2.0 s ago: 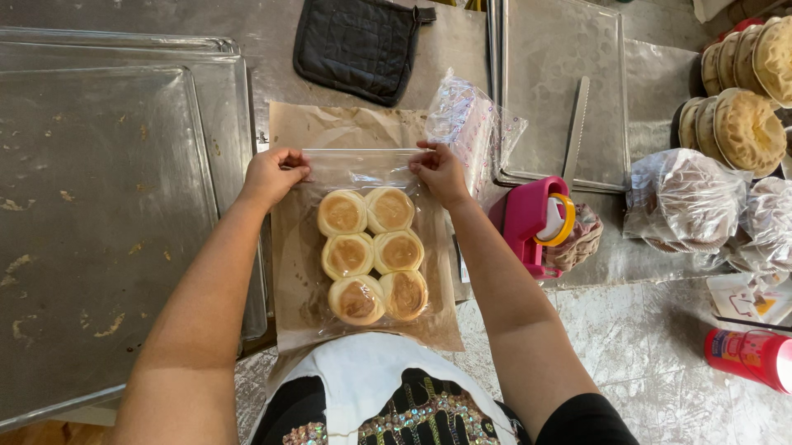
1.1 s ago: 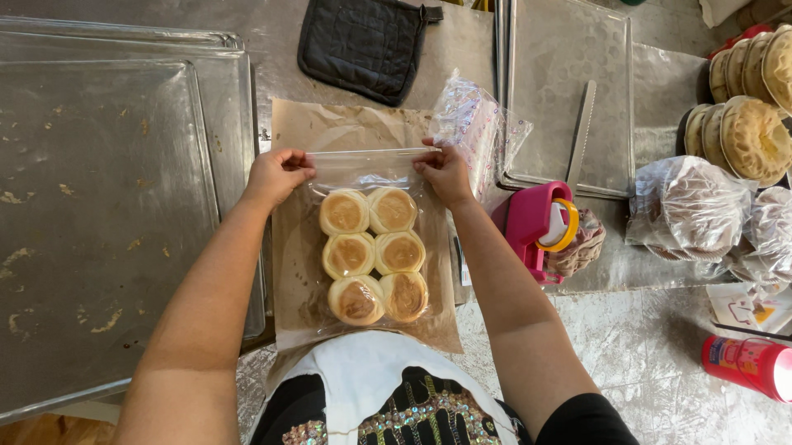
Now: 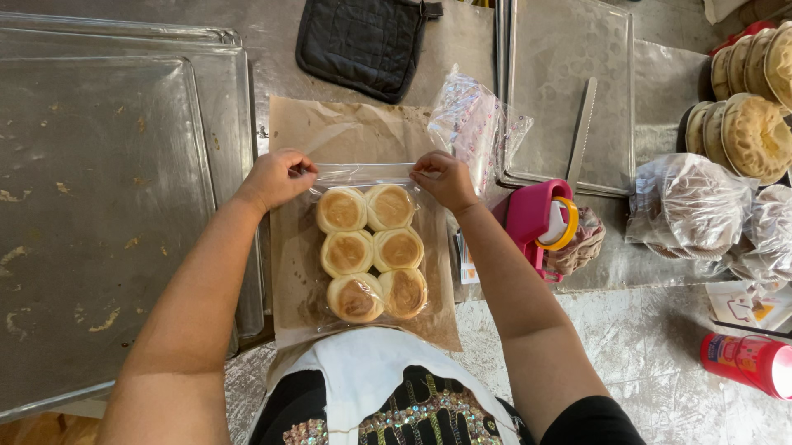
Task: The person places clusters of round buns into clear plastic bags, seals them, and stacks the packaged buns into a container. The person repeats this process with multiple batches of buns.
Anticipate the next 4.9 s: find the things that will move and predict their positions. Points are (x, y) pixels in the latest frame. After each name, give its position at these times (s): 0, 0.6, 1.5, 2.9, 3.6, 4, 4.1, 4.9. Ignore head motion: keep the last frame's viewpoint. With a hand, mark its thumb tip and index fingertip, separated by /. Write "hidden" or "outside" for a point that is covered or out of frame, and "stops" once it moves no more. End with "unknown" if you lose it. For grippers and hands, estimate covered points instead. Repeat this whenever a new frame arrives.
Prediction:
clear plastic bag of six buns: (369, 250) (372, 255) (376, 264) (381, 251) (382, 236) (382, 235) (381, 235) (377, 245)
strip of clear tape: hidden hidden hidden hidden (541, 289) (532, 293) (531, 291) (377, 191)
left hand: (312, 180)/(311, 172) (315, 189)/(314, 186) (312, 212)/(318, 209) (364, 237)/(351, 203) (364, 218)/(354, 184) (364, 219)/(353, 185) (365, 219)/(353, 185) (363, 227)/(348, 193)
right hand: (415, 176)/(418, 169) (421, 187)/(419, 180) (376, 227)/(383, 198) (558, 258)/(550, 257) (550, 293)/(551, 299) (547, 288)/(551, 293) (545, 288)/(550, 293) (388, 194)/(390, 186)

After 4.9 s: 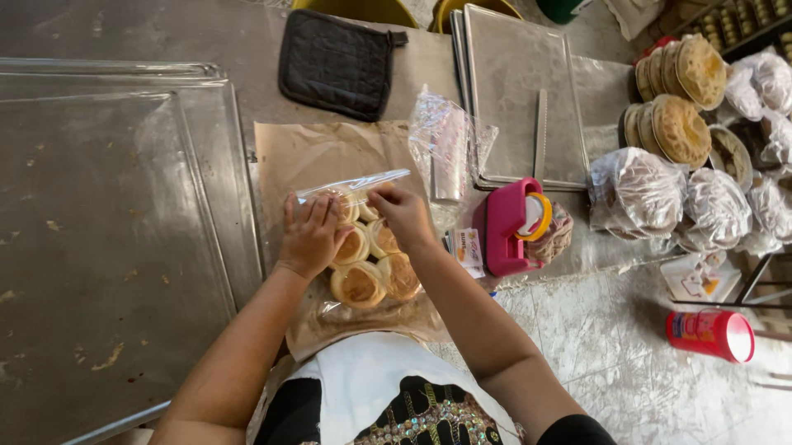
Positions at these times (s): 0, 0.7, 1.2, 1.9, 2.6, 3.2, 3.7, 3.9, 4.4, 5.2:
strip of clear tape: (361, 195) (337, 196) (330, 194) hidden hidden hidden hidden hidden hidden hidden
strip of clear tape: hidden hidden hidden hidden hidden (525, 270) (513, 279) (505, 282) (413, 196) (386, 198)
left hand: (352, 229)/(335, 198) (324, 214)/(322, 200) (328, 209)/(325, 191) (320, 196)/(318, 176) (376, 217)/(356, 192) (370, 220)/(356, 193) (376, 214)/(361, 183) (379, 212)/(363, 182) (387, 229)/(368, 198) (386, 231)/(370, 204)
right hand: (372, 197)/(373, 191) (337, 195)/(353, 186) (332, 200)/(350, 188) (361, 221)/(376, 202) (532, 240)/(523, 245) (527, 279)/(529, 283) (523, 278)/(520, 280) (517, 276)/(514, 275) (415, 196)/(417, 185) (382, 196)/(392, 190)

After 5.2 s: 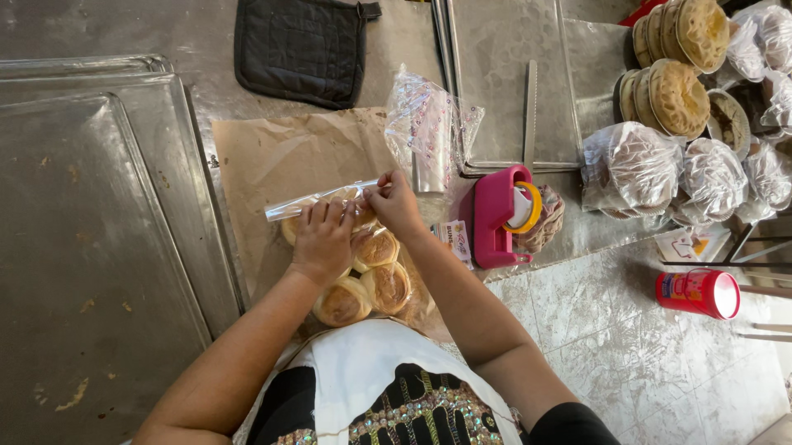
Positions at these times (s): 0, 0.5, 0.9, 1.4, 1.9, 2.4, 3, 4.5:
strip of clear tape: hidden hidden hidden hidden hidden (525, 261) (506, 266) (355, 195)
left hand: (369, 234)/(351, 204) (371, 233)/(352, 203) (377, 201)/(360, 181) (354, 183)/(335, 168) (365, 236)/(343, 197) (364, 235)/(343, 199) (363, 235)/(342, 199) (364, 242)/(339, 211)
right hand: (367, 189)/(377, 182) (362, 203)/(378, 193) (369, 201)/(378, 191) (389, 200)/(400, 195) (531, 239)/(523, 236) (533, 260)/(533, 252) (516, 268)/(517, 263) (351, 194)/(368, 183)

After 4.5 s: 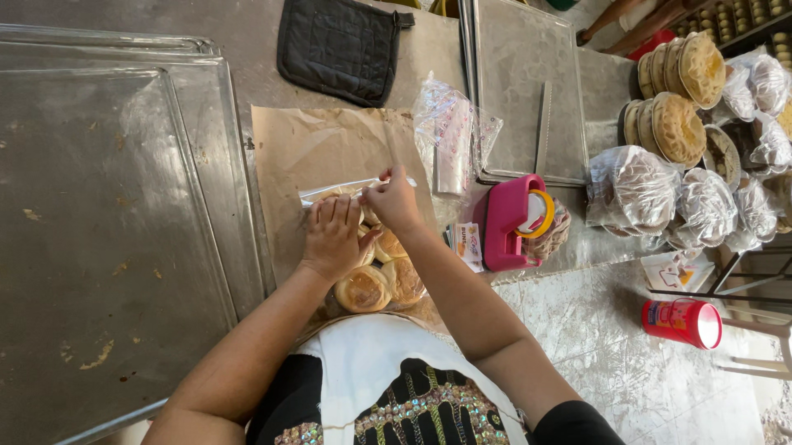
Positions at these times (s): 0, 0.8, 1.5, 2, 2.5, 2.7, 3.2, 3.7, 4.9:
clear plastic bag of six buns: (368, 247) (372, 247) (372, 247) (373, 249) (370, 248) (368, 248) (372, 251) (359, 242) outside
left hand: (379, 231)/(358, 200) (353, 195)/(351, 186) (366, 199)/(351, 189) (359, 192)/(349, 186) (344, 221)/(334, 193) (338, 221)/(330, 195) (340, 226)/(320, 188) (340, 263)/(316, 243) outside
right hand: (366, 188)/(381, 179) (363, 192)/(379, 174) (368, 191)/(381, 170) (361, 202)/(380, 183) (361, 217)/(363, 185) (373, 211)/(378, 186) (367, 209)/(372, 170) (392, 238)/(397, 210) outside

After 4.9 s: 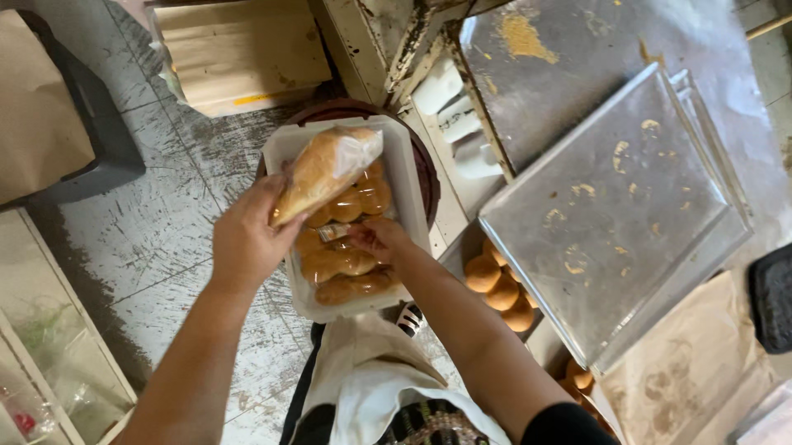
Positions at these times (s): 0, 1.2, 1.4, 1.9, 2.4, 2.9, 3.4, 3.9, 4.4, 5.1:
clear plastic bag of six buns: (327, 171) (335, 203) (332, 197) (327, 182) (380, 152) stops
metal baking tray: (495, 297) (495, 297) (495, 297) (495, 297) (489, 325) (493, 330) (492, 351) (378, 404) (422, 427) (689, 227)
cluster of six golden buns: (499, 290) (499, 290) (499, 290) (499, 290) (501, 308) (503, 323) (508, 364) outside outside (698, 265)
cluster of six golden buns: hidden hidden hidden hidden hidden hidden (510, 287) (395, 309) (469, 285) (748, 167)
left hand: (309, 210)/(291, 178) (333, 231)/(338, 212) (340, 225)/(332, 183) (351, 188)/(331, 160) (451, 280)/(450, 268) (442, 271)/(441, 257) (425, 319)/(417, 315) (268, 433)/(270, 424) (249, 434)/(253, 415) (530, 149)/(507, 144)
right hand: (365, 219)/(354, 223) (349, 250)/(349, 253) (352, 250)/(350, 252) (377, 283)/(370, 276) (504, 345)/(508, 344) (542, 326)/(521, 324) (533, 377)/(495, 365) (477, 392)/(440, 380) (569, 431)/(518, 393) (667, 351)/(618, 318)

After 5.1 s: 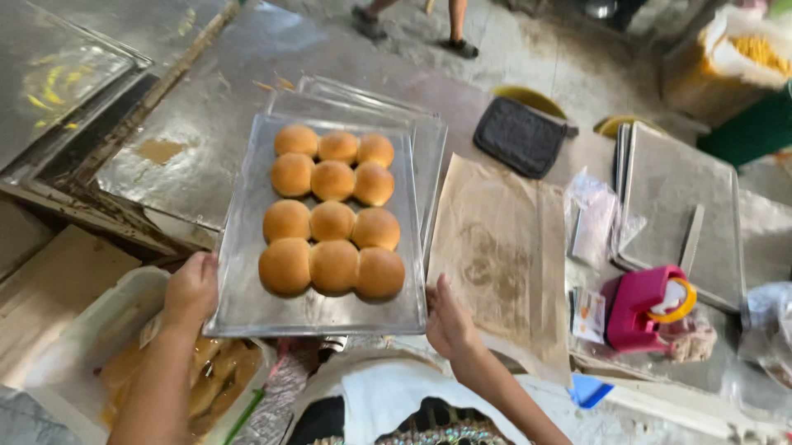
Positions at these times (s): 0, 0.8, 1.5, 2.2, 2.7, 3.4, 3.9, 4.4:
metal baking tray: (325, 225) (344, 197) (348, 206) stops
cluster of six golden buns: (332, 247) (343, 216) (353, 225) (355, 225) (351, 221) (374, 245) (494, 252) (501, 274)
cluster of six golden buns: (333, 163) (352, 145) (357, 159) stops
brown paper sheet: (500, 262) (500, 262) (500, 262) (500, 262) (500, 262) (500, 262) (500, 262) (508, 299)
left hand: (215, 266)/(214, 271) (281, 186)/(258, 196) (354, 209)/(343, 202) (315, 236)/(298, 232) (326, 214)/(328, 208) (370, 227)/(363, 227) (443, 258)/(445, 243) (462, 269)/(496, 284)
right hand: (446, 285)/(412, 292) (413, 266)/(418, 263) (359, 208)/(374, 200) (406, 241)/(416, 232) (385, 291)/(372, 287) (412, 286)/(400, 281) (522, 300)/(518, 268) (521, 360)/(516, 329)

